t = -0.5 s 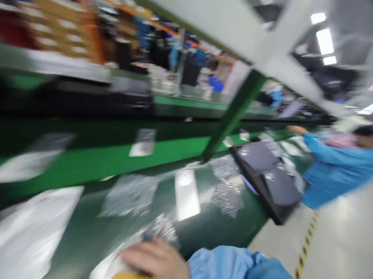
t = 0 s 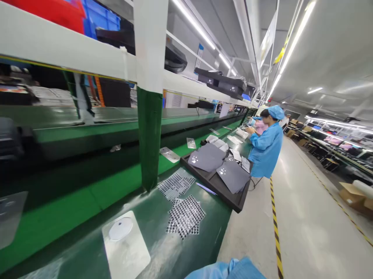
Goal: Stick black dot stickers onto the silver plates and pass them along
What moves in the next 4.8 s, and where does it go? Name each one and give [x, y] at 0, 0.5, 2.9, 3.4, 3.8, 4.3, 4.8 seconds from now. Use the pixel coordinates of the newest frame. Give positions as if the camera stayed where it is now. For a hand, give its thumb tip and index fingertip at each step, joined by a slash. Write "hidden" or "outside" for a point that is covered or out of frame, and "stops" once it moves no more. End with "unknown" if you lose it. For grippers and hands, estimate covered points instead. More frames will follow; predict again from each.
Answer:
silver phone back plate: [10, 219] [10, 219] outside outside outside hidden hidden
silver phone back plate: hidden hidden hidden [57, 223] [57, 223] [48, 205] outside

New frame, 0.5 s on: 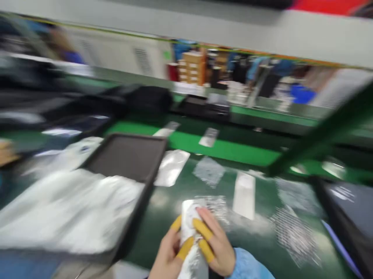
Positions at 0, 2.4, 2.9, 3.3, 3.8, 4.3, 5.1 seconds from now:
silver phone back plate: [192, 236] hidden hidden [81, 219] stops
silver phone back plate: [167, 130] [147, 113] [149, 135] [159, 167] hidden hidden hidden
silver phone back plate: [209, 137] [190, 135] [188, 133] [185, 145] [166, 170] stops
silver phone back plate: hidden hidden [246, 153] [246, 153] [244, 143] [232, 146] [183, 269]
clear sheet of black dot stickers: [213, 211] [213, 211] [213, 211] [213, 211] [213, 211] [213, 211] [207, 219]
left hand: [189, 242]/[188, 225] [162, 123]/[158, 122] [162, 142]/[158, 137] [164, 174]/[164, 162] [169, 178]/[170, 168] unknown
right hand: [196, 245]/[189, 223] [187, 134]/[187, 128] [184, 132]/[187, 131] [178, 146]/[180, 145] [227, 144]/[232, 141] [223, 149]/[224, 145] [215, 234]/[210, 234]

